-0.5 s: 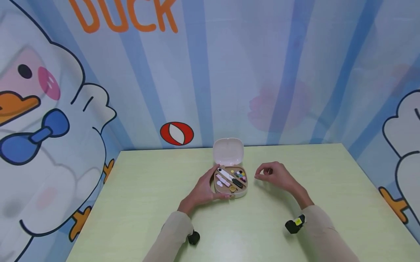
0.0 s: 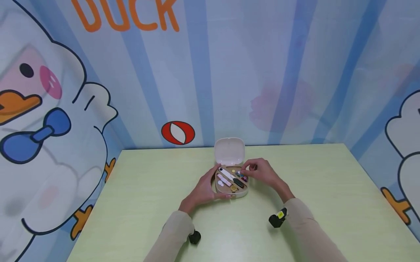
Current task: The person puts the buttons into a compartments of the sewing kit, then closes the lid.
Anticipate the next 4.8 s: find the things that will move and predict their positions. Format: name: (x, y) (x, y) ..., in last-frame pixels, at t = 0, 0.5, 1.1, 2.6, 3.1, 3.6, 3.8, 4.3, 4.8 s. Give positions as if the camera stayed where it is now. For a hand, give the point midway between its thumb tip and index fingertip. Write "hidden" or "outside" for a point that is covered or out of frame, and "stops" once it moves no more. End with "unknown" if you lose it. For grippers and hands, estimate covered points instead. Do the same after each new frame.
small button: hidden hidden hidden (289, 199) (288, 198) (282, 196) (276, 192) (259, 180) (247, 172)
right hand: (239, 169) (234, 166) (243, 165) (284, 193) (282, 193) (277, 191) (271, 187) (256, 176) (244, 169)

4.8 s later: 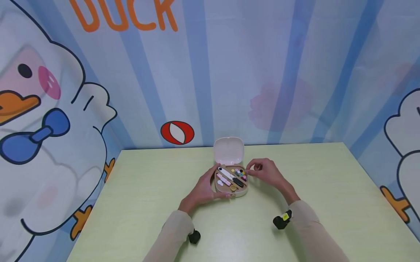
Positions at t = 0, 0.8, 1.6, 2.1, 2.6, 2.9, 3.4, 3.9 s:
white sewing kit lid: (228, 151) (228, 151) (228, 151) (229, 151) (229, 158) (230, 168) (231, 177) (231, 178)
small button: (246, 171) (238, 167) hidden hidden hidden hidden hidden hidden
right hand: (243, 168) (236, 164) (240, 158) (237, 146) (239, 153) (238, 165) (236, 173) (236, 175)

